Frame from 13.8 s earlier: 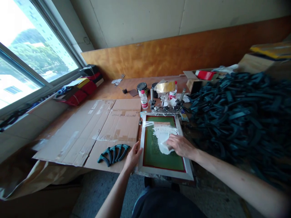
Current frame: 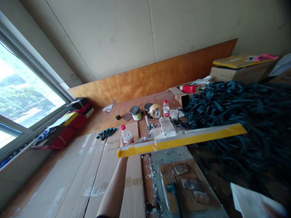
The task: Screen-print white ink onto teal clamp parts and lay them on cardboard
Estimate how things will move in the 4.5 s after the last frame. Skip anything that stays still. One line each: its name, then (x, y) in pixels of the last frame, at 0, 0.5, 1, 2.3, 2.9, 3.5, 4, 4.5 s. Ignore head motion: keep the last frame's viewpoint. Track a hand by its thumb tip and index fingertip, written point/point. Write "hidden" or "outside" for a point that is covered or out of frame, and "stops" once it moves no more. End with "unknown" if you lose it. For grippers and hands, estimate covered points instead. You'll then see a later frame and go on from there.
teal clamp part: (174, 194) (174, 194) (174, 194) (222, 215) (219, 216) (224, 215) outside outside
clear plastic bottle with red cap: (126, 136) (139, 125) (141, 122) stops
white tissue: hidden hidden (249, 203) (234, 203) (230, 203) (247, 205) (258, 208) (262, 216)
left hand: (133, 138)/(130, 136) (143, 128)/(140, 124) (142, 153)/(141, 152) outside outside outside outside outside

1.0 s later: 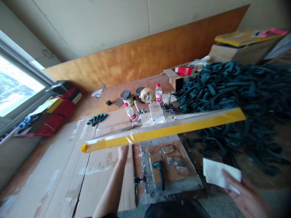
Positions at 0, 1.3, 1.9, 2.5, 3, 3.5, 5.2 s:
teal clamp part: (160, 171) (197, 186) (194, 187) (199, 187) (208, 194) (209, 199) hidden
white tissue: (221, 174) (210, 179) (206, 179) (221, 182) (230, 185) (233, 192) hidden
left hand: (132, 137)/(131, 136) (195, 191)/(197, 196) (197, 192)/(197, 196) (204, 199)/(197, 200) (213, 210)/(202, 209) (217, 213)/(205, 211) unknown
right hand: (222, 174)/(221, 169) (206, 180)/(209, 186) (204, 182)/(211, 187) (218, 177)/(209, 179) (233, 182)/(218, 184) (237, 187)/(221, 188) (171, 112)/(172, 111)

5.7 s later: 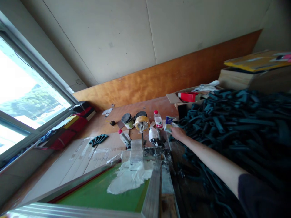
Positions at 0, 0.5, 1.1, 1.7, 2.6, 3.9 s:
screen-printing frame with yellow tape: (111, 185) (111, 185) (111, 185) (111, 185) outside (151, 217)
small ink squeegee: (136, 153) (136, 153) (136, 153) (136, 153) (136, 153) outside
teal clamp part: hidden outside (192, 189) hidden hidden hidden
right hand: (171, 132)/(170, 130) (185, 143)/(176, 135) (242, 211)/(225, 184) outside outside/(171, 215) outside

